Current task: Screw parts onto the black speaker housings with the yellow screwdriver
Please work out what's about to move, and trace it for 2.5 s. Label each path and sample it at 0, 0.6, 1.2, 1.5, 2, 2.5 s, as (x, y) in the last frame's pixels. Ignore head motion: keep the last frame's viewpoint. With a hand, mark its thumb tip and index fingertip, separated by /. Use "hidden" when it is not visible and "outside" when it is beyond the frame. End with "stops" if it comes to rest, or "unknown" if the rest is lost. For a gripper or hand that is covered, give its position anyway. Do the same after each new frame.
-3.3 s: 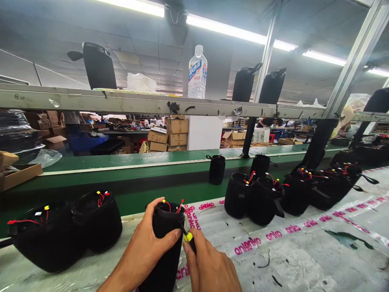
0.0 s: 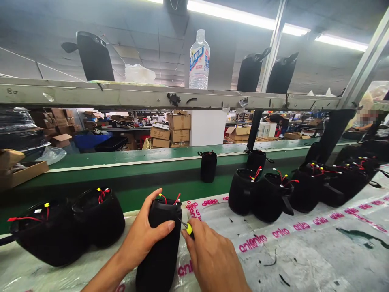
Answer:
black speaker housing: (160, 247) (161, 252) (161, 260) (159, 265) (162, 270) (178, 270)
yellow and black utility knife: (190, 230) (187, 232) (195, 236) (194, 234) (196, 227) (230, 249)
left hand: (173, 217)/(161, 191) (176, 226)/(169, 198) (175, 239)/(176, 206) (176, 241)/(177, 207) (182, 242)/(168, 192) (192, 247)/(198, 227)
right hand: (187, 233)/(189, 229) (191, 233)/(188, 226) (208, 241)/(195, 233) (201, 235)/(195, 237) (186, 229)/(184, 219) (213, 232)/(212, 225)

